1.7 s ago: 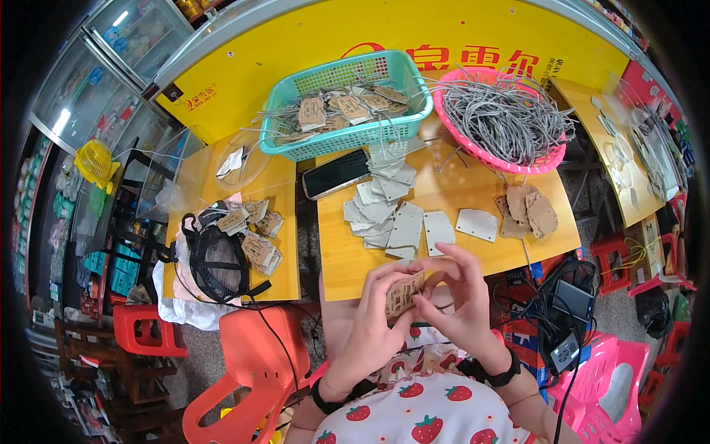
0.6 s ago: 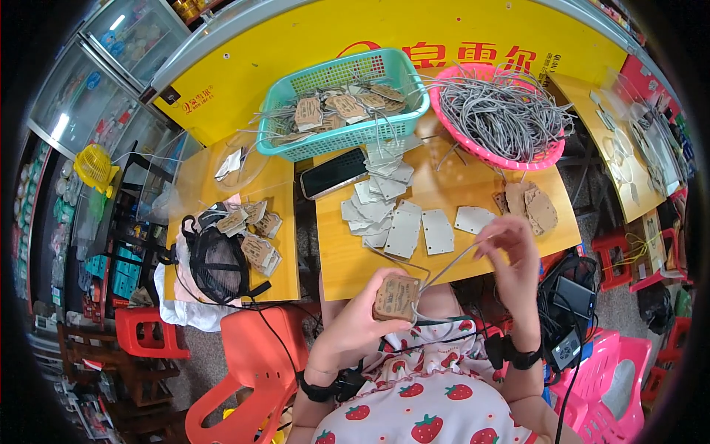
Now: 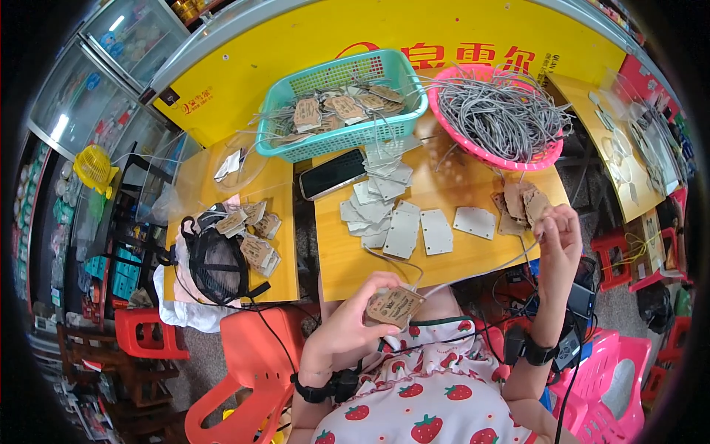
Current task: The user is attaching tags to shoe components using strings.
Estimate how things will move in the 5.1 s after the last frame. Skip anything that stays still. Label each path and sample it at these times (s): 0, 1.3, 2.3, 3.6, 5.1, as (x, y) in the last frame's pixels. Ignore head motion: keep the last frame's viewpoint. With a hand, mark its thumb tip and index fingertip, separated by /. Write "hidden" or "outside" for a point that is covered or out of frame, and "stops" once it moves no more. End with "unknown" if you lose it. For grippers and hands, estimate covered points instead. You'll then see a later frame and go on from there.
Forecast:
stack of brown and white tags: (394, 306) (406, 320) (411, 337) (396, 406) (347, 374)
grey string: (479, 273) (420, 292) (430, 306) (493, 308) (444, 315)
left hand: (400, 335)/(399, 288) (421, 340)/(403, 306) (426, 347)/(411, 330) (403, 423)/(399, 386) (356, 381)/(328, 356)
right hand: (546, 221)/(551, 211) (425, 294)/(440, 277) (436, 304)/(449, 289) (594, 271)/(584, 261) (527, 311)/(529, 303)

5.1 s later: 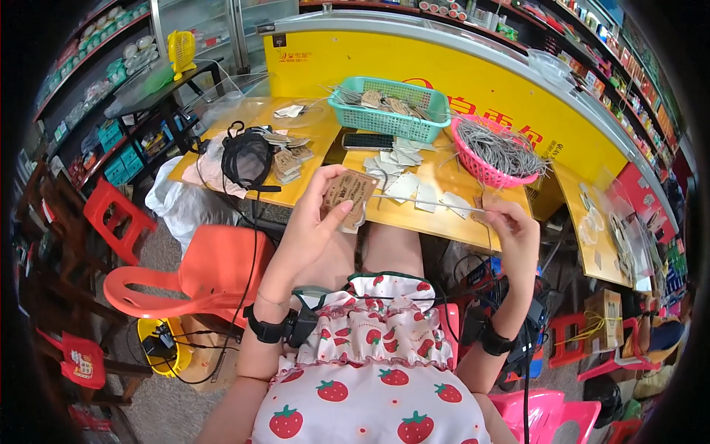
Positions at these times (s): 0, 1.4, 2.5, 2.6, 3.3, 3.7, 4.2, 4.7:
stack of brown and white tags: (349, 198) (403, 221) (385, 230) (383, 226) (392, 229) (396, 228) (393, 214) (384, 199)
grey string: (427, 203) (430, 225) (436, 214) (424, 223) (433, 217) (433, 216) (443, 192) (433, 186)
left hand: (353, 208)/(347, 172) (400, 237)/(404, 203) (382, 246)/(386, 207) (387, 242)/(388, 202) (391, 239)/(396, 201) (395, 238)/(404, 218) (405, 250)/(400, 194) (400, 237)/(385, 181)
right hand: (488, 216)/(489, 212) (426, 217)/(432, 213) (434, 222)/(445, 207) (416, 228)/(423, 215) (418, 219)/(424, 209) (423, 218)/(423, 206) (442, 208)/(450, 202) (410, 221)/(416, 214)

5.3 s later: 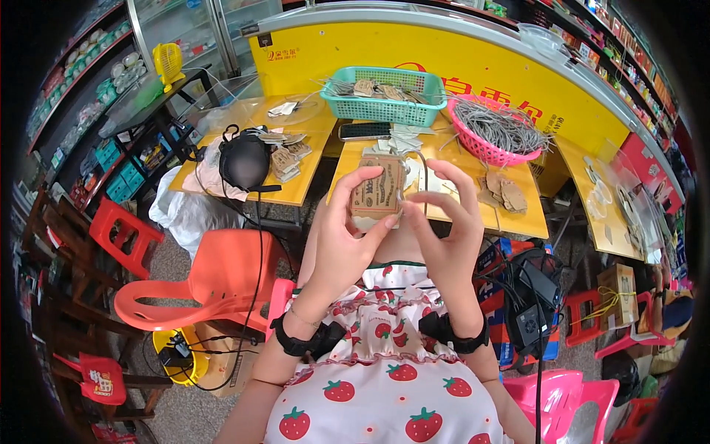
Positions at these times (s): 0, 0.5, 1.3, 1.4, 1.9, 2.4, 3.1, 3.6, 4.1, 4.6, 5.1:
stack of brown and white tags: (377, 188) (399, 201) (398, 200) (397, 203) (382, 224) (369, 221) (375, 211) (373, 224) (372, 227) (368, 238) (367, 235)
grey string: (424, 169) (438, 179) (435, 183) (436, 184) (430, 212) (418, 201) (422, 209) (423, 207) (417, 217) (411, 204) (409, 195)
left hand: (398, 223)/(380, 170) (406, 237)/(403, 187) (401, 235)/(401, 191) (399, 238)/(400, 192) (377, 262)/(388, 213) (367, 261)/(375, 213) (388, 225)/(380, 182) (384, 222)/(375, 193) (391, 235)/(386, 203) (377, 236)/(383, 203) (369, 227)/(375, 193)
right hand: (411, 208)/(418, 197) (434, 198)/(430, 194) (437, 193)/(445, 178) (443, 194)/(447, 181) (438, 209)/(420, 193) (428, 203)/(425, 191) (416, 216)/(413, 202) (421, 216)/(421, 200) (420, 220)/(416, 208) (433, 207)/(432, 191) (421, 207)/(426, 181)

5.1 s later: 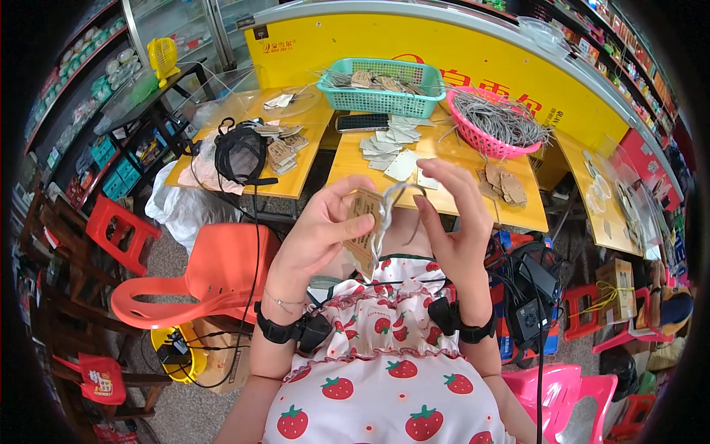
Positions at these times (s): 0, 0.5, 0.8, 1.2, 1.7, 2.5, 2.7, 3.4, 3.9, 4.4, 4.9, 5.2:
stack of brown and white tags: (365, 229) (368, 224) (366, 220) (372, 241) (360, 234) (374, 214) (378, 217) (385, 215) (387, 210) (385, 215) (388, 219) (388, 225)
grey string: (408, 186) (401, 212) (407, 218) (410, 206) (367, 191) (386, 199) (393, 200) (393, 193) (403, 187) (406, 196) (416, 194) (427, 189)
left hand: (367, 219)/(373, 185) (390, 234)/(383, 200) (384, 224)/(377, 196) (389, 244)/(394, 212) (362, 242)/(378, 187) (390, 219)/(392, 183) (394, 220)/(398, 184) (402, 229)/(395, 186) (394, 223)/(387, 182) (396, 229)/(393, 187) (398, 228)/(400, 195) (399, 231)/(402, 198)
right hand: (420, 199)/(425, 172) (415, 215)/(406, 195) (410, 218)/(401, 197) (428, 210)/(416, 186) (398, 202)/(391, 181) (409, 208)/(406, 194) (408, 211)/(407, 198) (408, 197)/(412, 193) (412, 192)/(412, 187) (420, 188)/(409, 187) (422, 190)/(420, 182) (433, 179)/(422, 183)

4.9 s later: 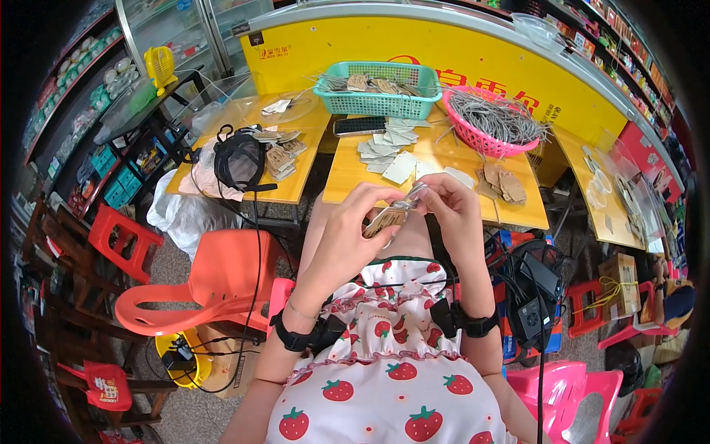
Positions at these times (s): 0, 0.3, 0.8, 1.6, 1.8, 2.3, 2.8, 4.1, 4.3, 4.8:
stack of brown and white tags: (385, 222) (386, 228) (400, 251) (406, 264) (407, 264) (419, 267) (416, 246) (392, 227) (392, 227) (401, 229)
grey string: (413, 196) (423, 191) (430, 198) (455, 201) (456, 201) (467, 207) (474, 203) (475, 222) (475, 221) (473, 201)
left hand: (396, 230)/(397, 198) (397, 233)/(399, 201) (412, 261)/(425, 235) (417, 274)/(440, 246) (419, 274)/(441, 244) (429, 279)/(446, 229) (426, 262)/(411, 208) (401, 254)/(398, 259) (399, 256)/(402, 260) (407, 234)/(402, 210)
right hand: (419, 192)/(416, 184) (429, 181)/(418, 185) (437, 179)/(427, 192) (477, 167)/(458, 172) (477, 167)/(459, 171) (493, 166)/(474, 172) (515, 170)/(499, 185) (519, 182)/(498, 195) (518, 183)/(497, 195) (461, 235)/(445, 197)

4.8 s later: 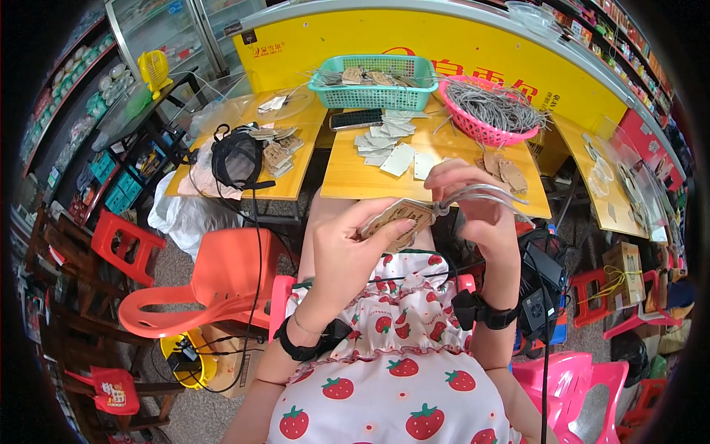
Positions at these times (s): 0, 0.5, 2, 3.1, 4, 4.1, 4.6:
stack of brown and white tags: (398, 222) (396, 224) (411, 213) (391, 240) (391, 184) (394, 181) (393, 173)
grey string: (472, 191) (469, 191) (483, 184) (426, 201) (428, 168) stops
left hand: (405, 226)/(398, 202) (405, 224)/(402, 201) (389, 216)/(381, 204) (381, 243)/(378, 240) (295, 210)/(311, 200) (274, 213)/(290, 208) (185, 253)/(210, 259)
right hand: (460, 226)/(442, 188) (421, 219)/(424, 203) (429, 194)/(425, 181) (407, 218)/(408, 216) (407, 176)/(406, 183) (408, 176)/(408, 181) (408, 172)/(408, 177)

